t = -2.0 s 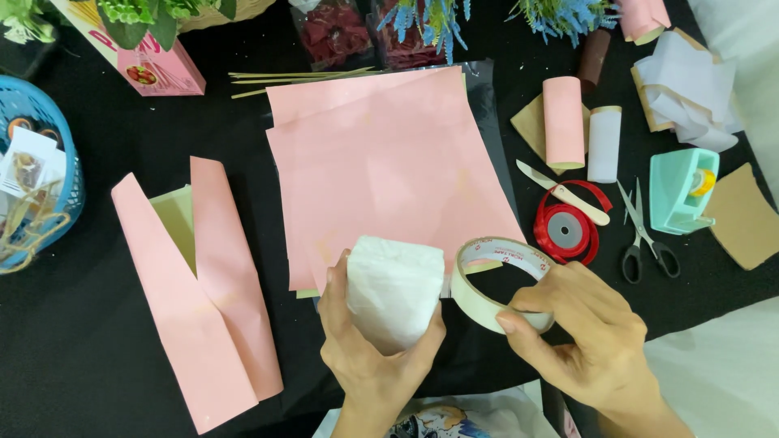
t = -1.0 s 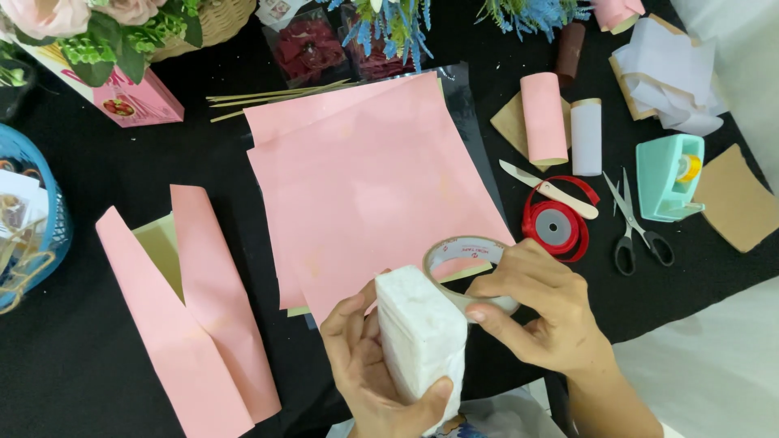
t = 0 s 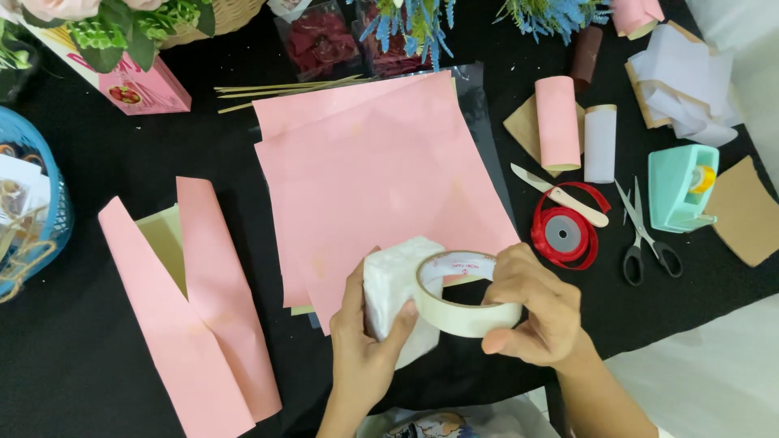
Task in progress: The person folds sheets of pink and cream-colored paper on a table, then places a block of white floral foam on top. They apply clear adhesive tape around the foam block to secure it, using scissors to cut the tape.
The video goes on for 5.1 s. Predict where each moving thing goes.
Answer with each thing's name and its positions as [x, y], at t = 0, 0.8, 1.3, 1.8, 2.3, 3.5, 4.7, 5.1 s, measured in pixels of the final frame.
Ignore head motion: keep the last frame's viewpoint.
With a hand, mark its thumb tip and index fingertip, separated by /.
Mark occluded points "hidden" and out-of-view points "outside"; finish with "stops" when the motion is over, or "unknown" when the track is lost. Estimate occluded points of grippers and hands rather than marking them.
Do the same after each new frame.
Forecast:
white foam block: [399, 296] [408, 336] [399, 328] [414, 350] [412, 350] [433, 375] [396, 308] [399, 339]
roll of clear adhesive tape: [467, 293] [497, 270] [508, 285] [511, 278] [478, 266] [460, 284] [490, 306] [530, 276]
left hand: [415, 303]/[384, 258] [402, 337]/[394, 289] [396, 335]/[377, 290] [408, 361]/[400, 307] [407, 362]/[398, 310] [416, 398]/[416, 323] [417, 341]/[399, 291] [412, 382]/[372, 326]
right hand: [486, 347]/[490, 310] [506, 301]/[504, 288] [505, 327]/[513, 313] [514, 318]/[520, 305] [485, 298]/[488, 289] [489, 324]/[461, 307] [497, 349]/[514, 336] [534, 303]/[546, 306]

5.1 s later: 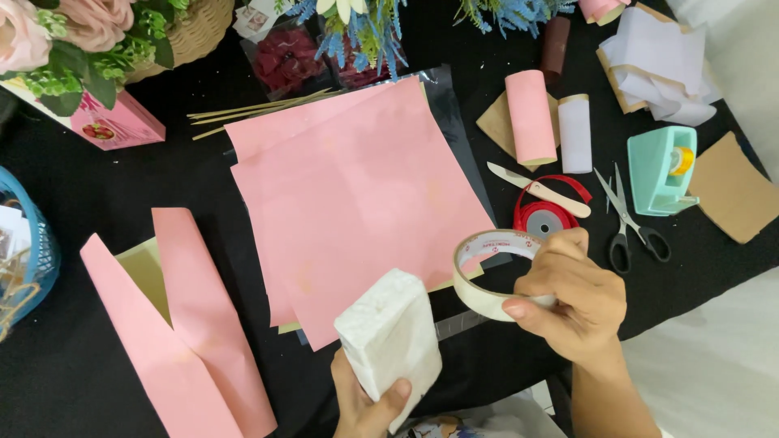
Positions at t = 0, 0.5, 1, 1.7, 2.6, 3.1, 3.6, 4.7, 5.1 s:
white foam block: [389, 346] [406, 351] [405, 347] [377, 379] [350, 391] [361, 360] [372, 371] [362, 385] [351, 370]
roll of clear adhesive tape: [503, 275] [483, 263] [456, 269] [458, 323] [438, 322] [442, 353] [454, 342] [403, 342] [407, 414]
black-handled scissors: [624, 218] [624, 218] [624, 218] [624, 218] [624, 218] [624, 218] [641, 240] [452, 322] [461, 288]
left hand: [403, 387]/[362, 334] [414, 397]/[400, 328] [388, 371]/[394, 307] [360, 356]/[372, 341] [367, 388]/[342, 360] [398, 359]/[351, 326] [420, 393]/[367, 329] [418, 411]/[329, 380] [404, 396]/[333, 360]
right hand: [506, 302]/[523, 303] [487, 284]/[500, 285] [454, 285]/[468, 288] [498, 343]/[487, 340] [466, 332]/[452, 337] [617, 241]/[647, 235] [650, 271]/[662, 260] [497, 351]/[479, 273] [505, 332]/[494, 251]

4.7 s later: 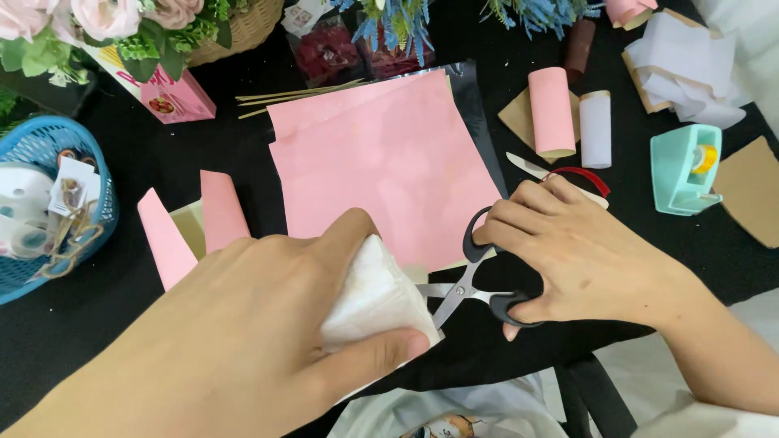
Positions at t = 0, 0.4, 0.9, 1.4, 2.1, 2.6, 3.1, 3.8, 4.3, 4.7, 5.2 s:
white foam block: [375, 310] [366, 298] [337, 301] [327, 291] [312, 296] [324, 302] [344, 296] [331, 298] [255, 332] [338, 309] [341, 293]
roll of clear adhesive tape: [414, 277] [413, 340] [405, 296] [420, 305] [395, 315] [405, 304] [418, 300] [418, 302] [340, 344] [436, 307] [402, 310]
black-handled scissors: [463, 290] [474, 260] [619, 201] [637, 233] [641, 234] [641, 234] [641, 234] [641, 234] [668, 233] [672, 245] [602, 215]
left hand: [423, 337]/[346, 305] [411, 323]/[351, 290] [376, 313]/[324, 293] [354, 305]/[326, 271] [328, 321]/[307, 266] [354, 333]/[326, 272] [381, 326]/[330, 281] [372, 321]/[326, 289] [310, 350]/[238, 334] [372, 348]/[335, 293] [379, 322]/[334, 290]
right hand: [505, 323]/[491, 245] [514, 305]/[507, 226] [605, 279]/[639, 205] [687, 251]/[689, 226] [689, 155]/[684, 156] [762, 115]/outside [765, 176]/outside [675, 251]/[686, 228] [692, 252]/[699, 233] [641, 265]/[631, 230] [586, 252]/[565, 230]

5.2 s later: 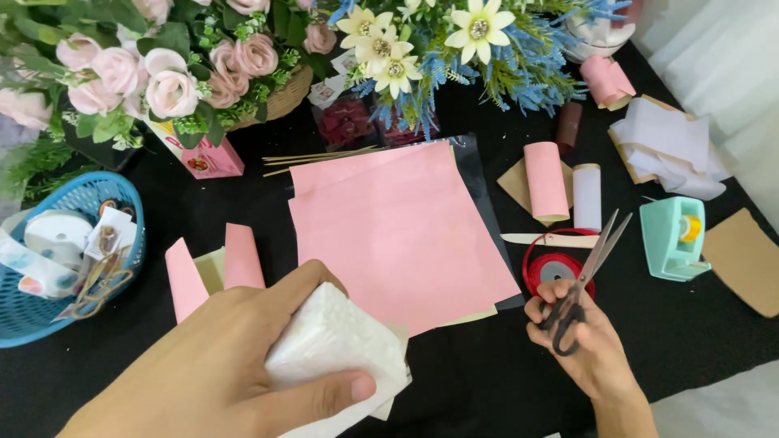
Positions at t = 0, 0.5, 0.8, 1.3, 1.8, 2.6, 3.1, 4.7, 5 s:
white foam block: [337, 353] [347, 352] [274, 365] [298, 343] [334, 320] [378, 339] [377, 332] outside [331, 431]
roll of clear adhesive tape: [392, 371] [407, 350] [361, 371] [390, 356] [390, 355] [393, 372] [395, 383] [423, 310] [499, 314]
black-handled scissors: [579, 286] [518, 307] [524, 207] [439, 217] [486, 303] [439, 332] [437, 338] [462, 319] [541, 334]
left hand: [370, 383]/[331, 349] [392, 373]/[326, 354] [324, 367]/[339, 292] [345, 336]/[296, 322] [388, 326]/[316, 306] [427, 368]/[347, 337] [416, 354]/[357, 315] [191, 430]/outside outside
right hand: [574, 317]/[555, 294] [519, 353]/[539, 334] [514, 312]/[551, 247] [477, 210]/[501, 161] [509, 341]/[515, 281] [469, 348]/[476, 287] [474, 329]/[472, 297] [464, 366]/[477, 284] [522, 379]/[557, 297]

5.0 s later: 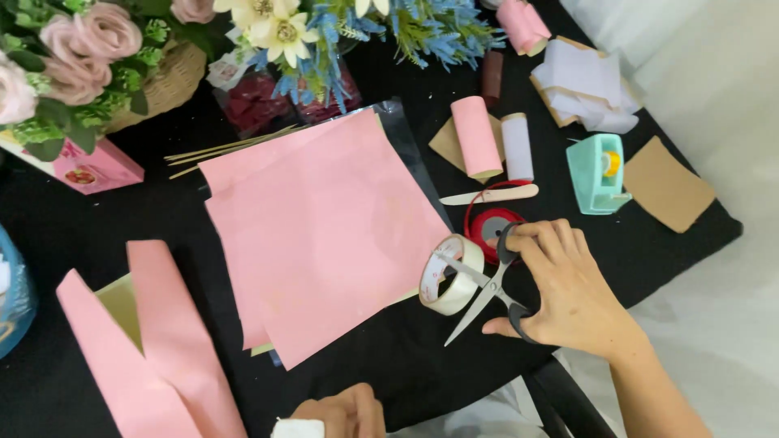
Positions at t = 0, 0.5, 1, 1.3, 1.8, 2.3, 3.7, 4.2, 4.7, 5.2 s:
white foam block: [298, 430] [406, 397] [401, 403] [401, 396] [374, 384] [367, 395] [407, 384] [384, 347] [368, 349] [355, 367]
roll of clear adhesive tape: [452, 275] [463, 334] [472, 339] [469, 324] [557, 232] [552, 224] stops
black-handled scissors: [493, 286] [494, 323] [573, 241] [572, 233] stops
left hand: outside [389, 404]/[416, 406] [384, 416]/[416, 422] [371, 404]/[425, 403] [337, 356]/[395, 351] [335, 405]/[383, 370] [353, 362]/[392, 318] [406, 386]/[374, 292] [388, 385]/[362, 296] [340, 391]/[354, 300]
right hand: [483, 331]/[503, 247] [483, 369]/[491, 281] [574, 279]/[600, 257] [526, 355]/[526, 268] [532, 247]/[561, 193] [424, 394]/[378, 352] [423, 366]/[412, 359] [396, 346]/[395, 336] [383, 339]/[395, 265] [366, 329]/[375, 269]

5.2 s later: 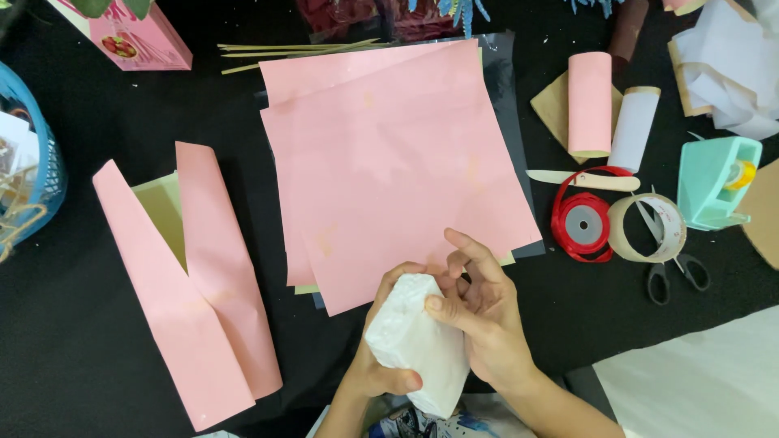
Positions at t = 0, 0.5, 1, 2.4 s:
white foam block: [416, 344] [408, 369] [390, 331] [429, 350]
left hand: [416, 380]/[426, 270] [402, 408]/[435, 299] [387, 415]/[337, 284] [421, 371]/[430, 356]
right hand: [430, 304]/[446, 236] [411, 361]/[398, 298] [424, 434]/[433, 302] [447, 378]/[444, 321]

